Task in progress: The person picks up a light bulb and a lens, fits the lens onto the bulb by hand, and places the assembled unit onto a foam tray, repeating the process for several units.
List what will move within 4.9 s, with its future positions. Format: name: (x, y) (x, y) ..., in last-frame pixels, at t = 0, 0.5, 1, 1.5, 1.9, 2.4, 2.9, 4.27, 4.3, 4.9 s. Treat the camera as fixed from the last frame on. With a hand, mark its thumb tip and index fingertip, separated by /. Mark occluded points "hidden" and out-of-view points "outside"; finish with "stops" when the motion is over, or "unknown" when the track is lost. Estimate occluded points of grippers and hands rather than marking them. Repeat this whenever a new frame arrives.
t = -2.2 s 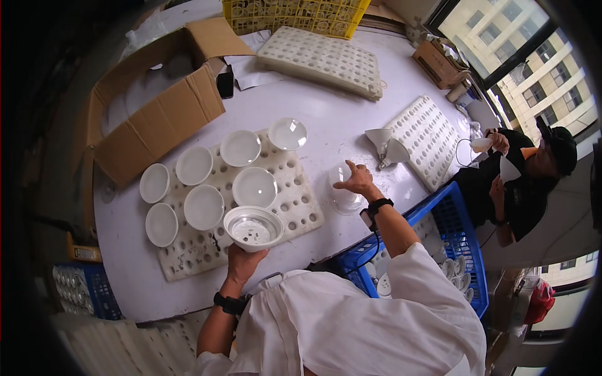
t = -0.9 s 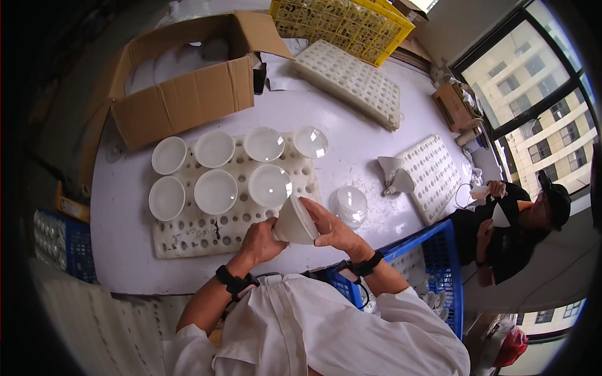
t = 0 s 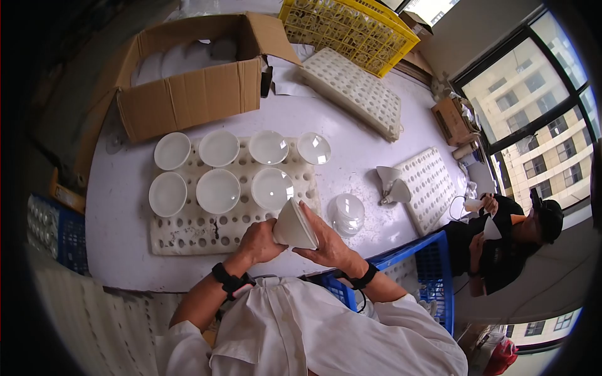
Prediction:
white cone-shaped light bulb: (291, 227) (289, 225) (289, 220) (287, 223) (290, 229) (292, 228) (249, 234) (171, 241) stops
clear round lens: (305, 224) (301, 220) (297, 218) (293, 220) (297, 218) (299, 217) (249, 232) (170, 241) stops
left hand: (287, 243)/(280, 227) (297, 247)/(283, 208) (304, 237)/(276, 202) (300, 237)/(276, 202) (272, 203)/(290, 206) (270, 201)/(289, 205) (252, 244)/(247, 225) (157, 248)/(162, 248) (156, 252)/(163, 252) (239, 254)/(235, 247)
right hand: (296, 252)/(305, 202) (293, 248)/(303, 202) (294, 245)/(302, 203) (290, 250)/(299, 209) (295, 249)/(300, 202) (295, 245)/(300, 210) (263, 258)/(247, 236) (367, 218)/(364, 215) (378, 218)/(376, 214) (381, 219)/(386, 217)

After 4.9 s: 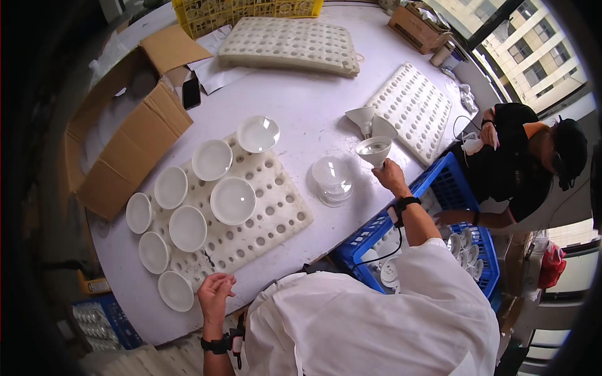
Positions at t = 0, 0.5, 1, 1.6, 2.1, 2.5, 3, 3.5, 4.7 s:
white cone-shaped light bulb: (374, 152) (251, 229) (231, 249) (254, 237) (249, 248) (245, 250) (242, 247) stops
clear round lens: (331, 175) (331, 175) (326, 174) (282, 210) (257, 241) (250, 242) (252, 239) (249, 237) (239, 234)
left hand: (228, 280)/(225, 273) (269, 245)/(266, 233) (248, 262)/(247, 254) (258, 254)/(248, 237) (255, 261)/(244, 245) (254, 262)/(242, 247) (259, 263)/(236, 226) (261, 251)/(226, 220) (233, 237)/(234, 219)
right hand: (371, 171)/(377, 165) (282, 240)/(280, 217) (320, 186)/(330, 159) (294, 235)/(285, 188) (274, 265)/(254, 217) (270, 270)/(251, 220) (264, 265)/(248, 219) (263, 264)/(251, 220) (255, 260)/(239, 222)

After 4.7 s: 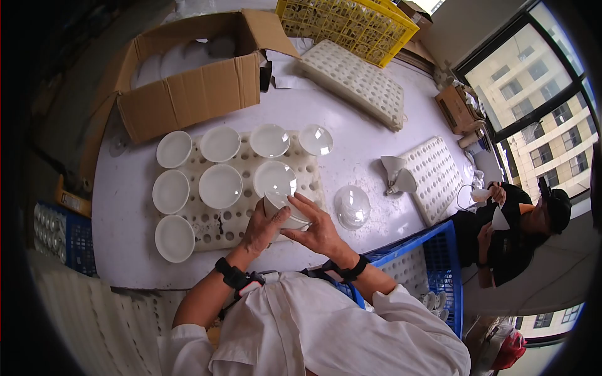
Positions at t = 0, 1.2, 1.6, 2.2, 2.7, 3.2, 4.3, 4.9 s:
white cone-shaped light bulb: (285, 212) (284, 220) (281, 214) (263, 228) (241, 248) (229, 247) (200, 219) (200, 219)
clear round lens: (288, 205) (285, 205) (283, 207) (265, 235) (245, 259) (229, 246) (200, 219) (200, 219)
white perforated foam tray: (243, 191) (243, 191) (243, 191) (243, 191) (243, 191) (243, 191) (226, 181) (222, 180)
left hand: (284, 204)/(280, 194) (257, 199)/(284, 195) (274, 209)/(278, 198) (258, 250)/(248, 213) (246, 267)/(232, 237) (232, 255)/(220, 236) (172, 234)/(189, 232) (237, 244)/(239, 241)
right hand: (285, 236)/(289, 196) (288, 230)/(294, 192) (281, 235)/(292, 208) (271, 244)/(276, 208) (254, 266)/(250, 233) (235, 253)/(235, 229) (288, 220)/(293, 199) (395, 219)/(399, 215)

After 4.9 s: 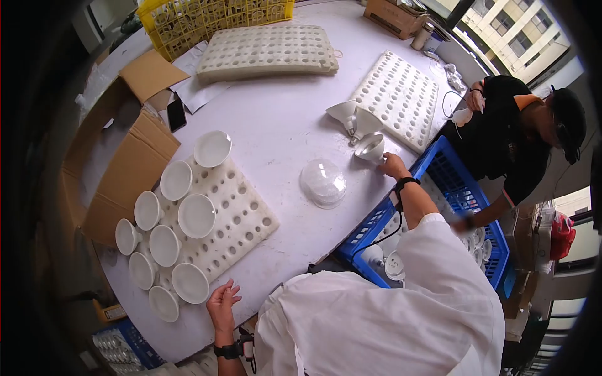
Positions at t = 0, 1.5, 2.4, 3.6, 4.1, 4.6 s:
white cone-shaped light bulb: (372, 149) (242, 260) (255, 252) (245, 250) (245, 251) (240, 252)
clear round lens: (322, 179) (304, 175) (263, 242) (260, 239) (260, 240) (248, 242)
left hand: (228, 288)/(230, 283) (254, 275)/(243, 261) (262, 266)/(249, 250) (248, 268)/(235, 237) (253, 271)/(228, 235) (255, 267)/(211, 239)
right hand: (378, 168)/(380, 160) (297, 196)/(298, 159) (274, 273)/(247, 225) (269, 271)/(241, 244) (267, 268)/(242, 245) (263, 269)/(233, 242)

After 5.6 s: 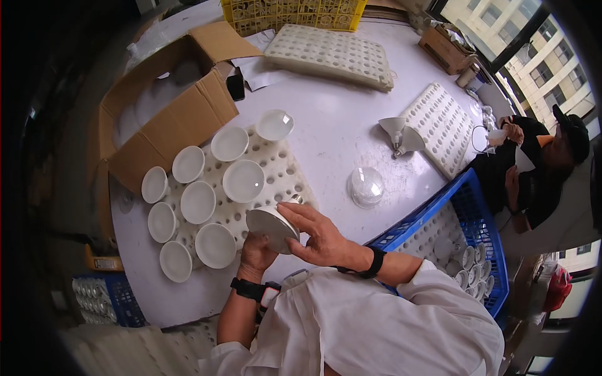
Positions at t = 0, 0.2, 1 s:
white cone-shaped light bulb: (275, 227) (283, 229) (290, 168)
clear round lens: (270, 230) (282, 230) (291, 166)
left hand: (267, 237)/(271, 211) (280, 235)/(275, 213) (290, 164)/(281, 161)
right hand: (292, 240)/(281, 205) (294, 232)/(288, 203) (377, 150)/(376, 151)

